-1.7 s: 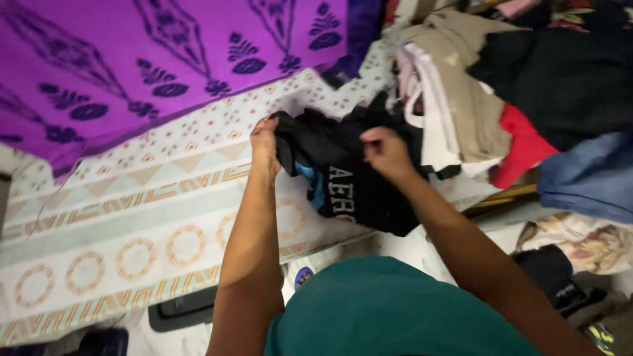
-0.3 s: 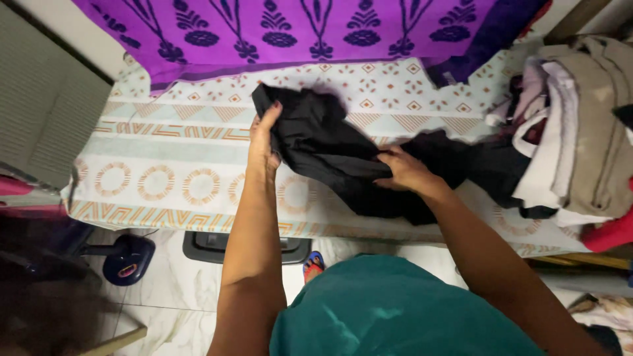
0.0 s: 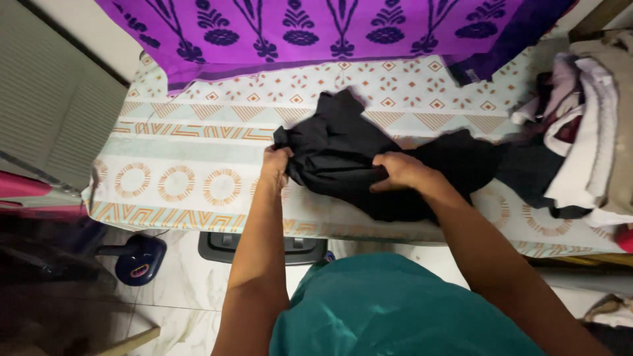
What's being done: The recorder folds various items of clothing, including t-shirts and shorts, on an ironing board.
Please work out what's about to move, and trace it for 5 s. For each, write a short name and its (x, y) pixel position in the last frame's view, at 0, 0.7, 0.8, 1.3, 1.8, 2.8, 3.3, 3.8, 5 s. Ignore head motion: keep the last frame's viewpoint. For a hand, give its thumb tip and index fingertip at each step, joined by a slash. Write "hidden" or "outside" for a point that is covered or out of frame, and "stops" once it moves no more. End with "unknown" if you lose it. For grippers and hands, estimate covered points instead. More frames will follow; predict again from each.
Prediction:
black t-shirt: (361, 163) (367, 145) (367, 148) (356, 155) (345, 146) (342, 132) (350, 127) (346, 134) (318, 152)
left hand: (291, 152)/(291, 145) (248, 110)/(228, 108) (281, 127)/(269, 125) (340, 183)/(326, 173) (236, 125)/(247, 122) (309, 135)/(310, 132) (282, 129)/(273, 118) (275, 163)/(256, 161) (279, 115)/(259, 101)
right hand: (376, 190)/(374, 164) (458, 114)/(455, 108) (440, 124)/(443, 124) (395, 158)/(400, 145) (456, 133)/(454, 128) (395, 142)/(388, 144) (442, 140)/(438, 137) (452, 171)/(455, 166) (371, 123)/(376, 111)

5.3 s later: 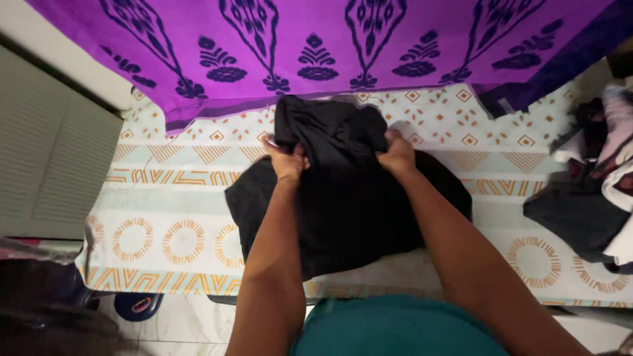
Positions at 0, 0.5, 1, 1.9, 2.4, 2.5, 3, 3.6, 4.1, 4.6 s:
black t-shirt: (341, 190) (349, 179) (356, 164) (351, 176) (362, 161) (367, 161) (370, 158) (371, 149) (378, 153) (375, 143)
left hand: (301, 146)/(267, 137) (254, 134)/(245, 132) (329, 168)/(318, 145) (275, 167)/(269, 152) (335, 212)/(323, 191) (339, 231)/(327, 205) (329, 233)/(327, 203) (308, 216)/(312, 212) (302, 209)/(308, 202) (285, 176)/(284, 171)
right hand: (380, 149)/(394, 130) (457, 122)/(469, 122) (398, 165)/(396, 147) (449, 158)/(455, 137) (411, 213)/(416, 189) (409, 227)/(414, 202) (466, 210)/(461, 197) (497, 209)/(489, 197) (517, 212)/(511, 199) (508, 158)/(511, 155)

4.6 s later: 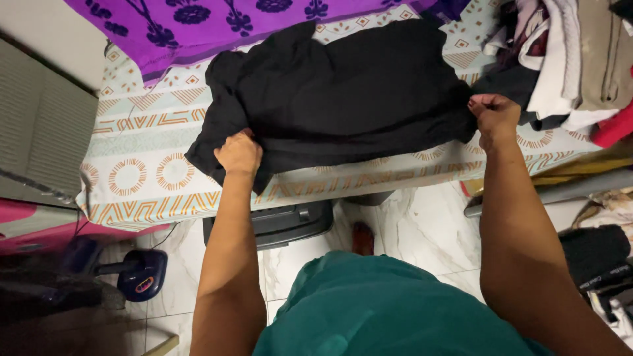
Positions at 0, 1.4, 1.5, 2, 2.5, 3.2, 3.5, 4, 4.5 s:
black t-shirt: (338, 99) (355, 122) (361, 123) (372, 116) (366, 113) (370, 115) (369, 116) (370, 134) (362, 144)
left hand: (250, 141)/(249, 137) (253, 161)/(251, 154) (244, 146)/(239, 137) (267, 181)/(244, 157) (221, 164)/(221, 156) (268, 174)/(252, 159) (271, 176)/(251, 153) (246, 167)/(248, 145) (238, 192)/(217, 185)
right hand: (471, 103)/(473, 99) (316, 165)/(308, 136) (325, 160)/(320, 132) (334, 155)/(332, 134) (346, 137)/(349, 130) (332, 149)/(327, 137) (321, 153)/(325, 128) (312, 144)/(318, 138) (276, 157)/(271, 150)

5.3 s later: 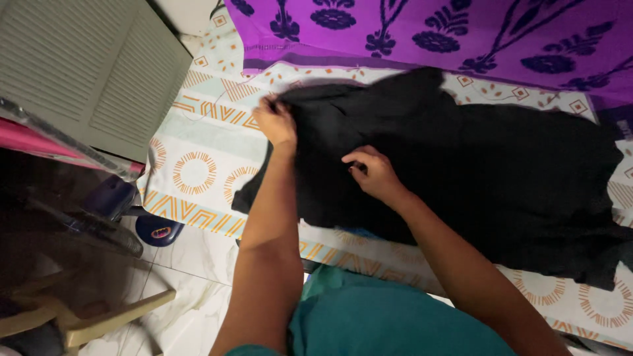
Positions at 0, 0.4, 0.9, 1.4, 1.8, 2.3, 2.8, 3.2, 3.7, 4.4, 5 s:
black t-shirt: (440, 173) (445, 169) (456, 149) (470, 153) (461, 150) (458, 150) (435, 144) (413, 143) (406, 135) (391, 144) (389, 149)
left hand: (278, 103)/(272, 99) (320, 139)/(320, 119) (323, 165)/(312, 141) (359, 189)/(365, 168) (367, 201)/(381, 189) (380, 204)/(382, 193) (459, 228)/(473, 211) (438, 213)/(446, 206) (432, 214)/(438, 206) (409, 170)/(412, 163) (404, 160)/(406, 155)
right hand: (354, 169)/(346, 160) (392, 167)/(391, 155) (450, 191)/(454, 177) (459, 210)/(460, 199) (469, 220)/(457, 205) (502, 223)/(496, 213) (534, 227)/(544, 219) (541, 220)/(573, 214) (565, 224)/(560, 217) (515, 201)/(519, 184) (540, 205)/(554, 192)

